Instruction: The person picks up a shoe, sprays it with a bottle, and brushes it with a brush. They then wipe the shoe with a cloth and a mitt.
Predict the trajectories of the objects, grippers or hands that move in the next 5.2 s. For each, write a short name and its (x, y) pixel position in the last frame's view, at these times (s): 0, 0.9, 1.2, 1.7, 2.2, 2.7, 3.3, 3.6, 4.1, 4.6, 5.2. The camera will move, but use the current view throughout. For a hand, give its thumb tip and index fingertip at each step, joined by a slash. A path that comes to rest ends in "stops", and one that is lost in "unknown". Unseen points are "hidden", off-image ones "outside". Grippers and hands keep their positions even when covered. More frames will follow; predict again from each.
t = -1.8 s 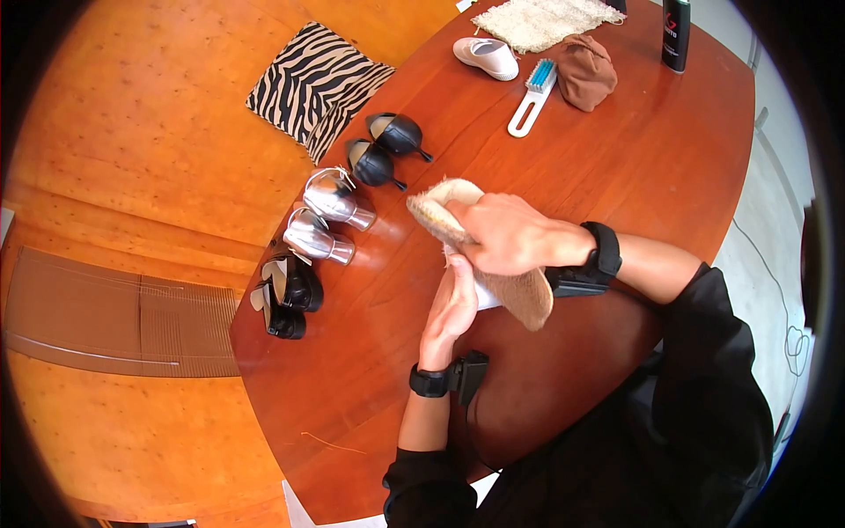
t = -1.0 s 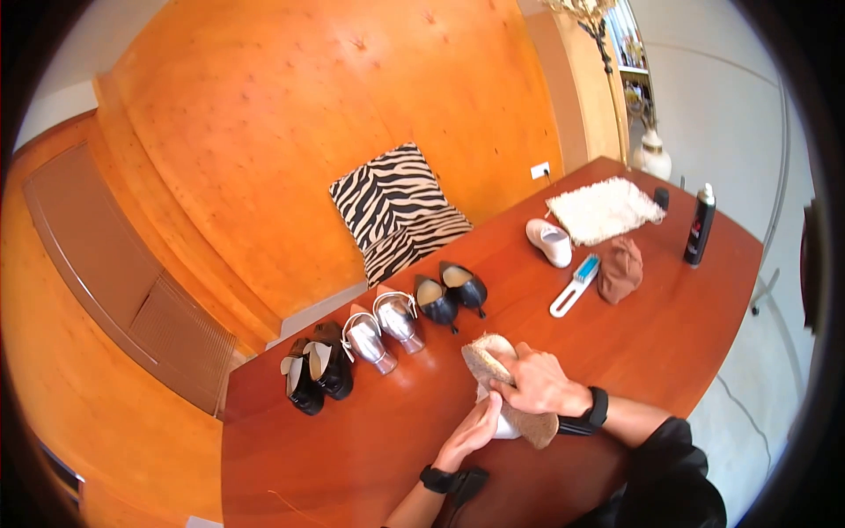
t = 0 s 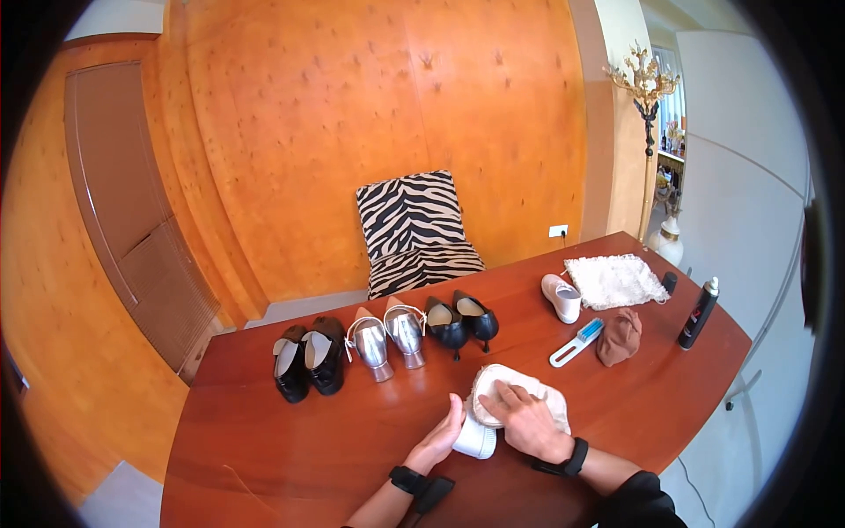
cream polishing mitt: (523, 400) (538, 396) (526, 427) (533, 412) (529, 426) (528, 431) (554, 403) (551, 404) (533, 438) (549, 397) (538, 429)
white lace-up sneaker: (478, 426) (476, 424) (480, 406) (478, 417) (485, 404) (483, 409) (491, 441) (489, 436) (498, 420) (497, 435) (491, 430)
left hand: (451, 394)/(477, 401) (461, 400)/(478, 415) (461, 400)/(479, 419) (464, 401)/(480, 416) (464, 399)/(482, 422) (462, 400)/(478, 425) (488, 420)/(489, 442) (472, 408)/(494, 428) (474, 409)/(491, 425) (482, 412)/(489, 434) (475, 409)/(488, 427)
right hand: (508, 422)/(485, 400) (500, 418)/(491, 407) (490, 439)/(482, 422) (492, 436)/(482, 420) (494, 451)/(479, 440) (487, 465)/(475, 461) (511, 424)/(508, 415) (514, 423)/(506, 411) (497, 461)/(486, 451) (528, 411)/(514, 397) (496, 448)/(493, 435)

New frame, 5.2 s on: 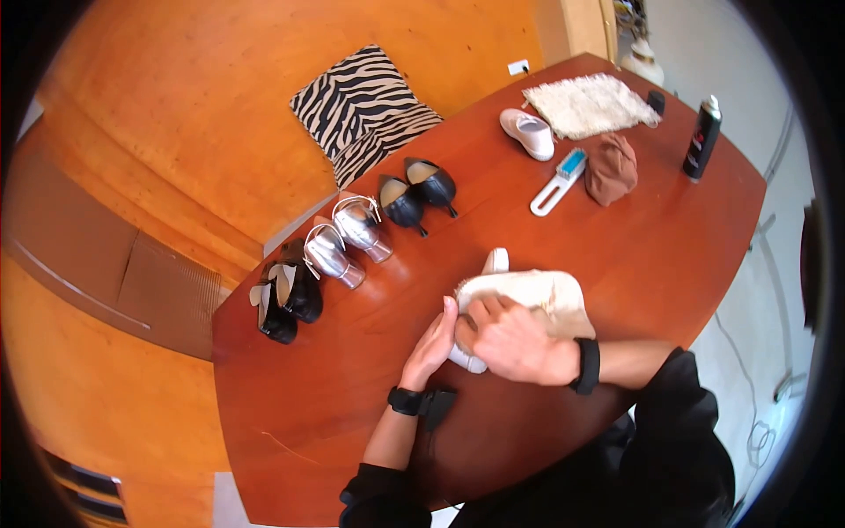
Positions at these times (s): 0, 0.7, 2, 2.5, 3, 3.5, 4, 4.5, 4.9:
cream polishing mitt: (527, 306) (552, 267) (552, 260) (554, 266) (525, 295) (531, 267) (534, 288) (561, 246) (543, 286)
white lace-up sneaker: (475, 314) (476, 322) (485, 316) (476, 326) (453, 296) (469, 316) (467, 354) (495, 304) (471, 330)
left hand: (445, 296)/(475, 309) (447, 298)/(474, 309) (455, 299)/(477, 312) (451, 299)/(474, 310) (425, 295)/(439, 298) (464, 299)/(461, 317) (474, 331)/(467, 335) (496, 335)/(474, 345) (500, 339)/(484, 340)
right hand: (481, 340)/(473, 324) (503, 294)/(504, 281) (504, 280)/(505, 270) (502, 292)/(503, 283) (478, 331)/(478, 315) (483, 292)/(483, 279) (486, 328)/(486, 316) (516, 268)/(514, 262) (496, 327)/(492, 317)

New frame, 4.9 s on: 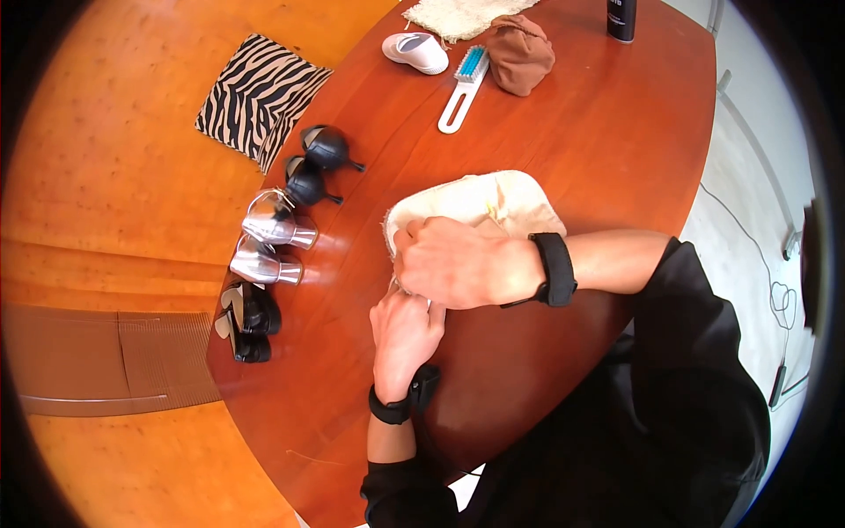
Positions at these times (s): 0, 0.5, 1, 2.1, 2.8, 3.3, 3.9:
cream polishing mitt: (474, 214) (466, 172) (451, 225) (456, 185) (459, 182) (428, 226) (453, 190)
white lace-up sneaker: (409, 290) (418, 260) hidden (407, 271) (416, 265) (399, 314) (417, 275)
left hand: (445, 290)/(430, 296) (452, 285)/(430, 299) (442, 296)/(434, 294) (421, 301)/(421, 290) (469, 300)/(433, 293) (472, 301)/(455, 281) (475, 311)/(437, 286)
right hand: (433, 279)/(426, 269) (433, 224)/(415, 214) (422, 292)/(400, 287) (426, 245)/(413, 234) (429, 232)/(410, 217) (419, 307)/(393, 300) (428, 247)/(399, 232)

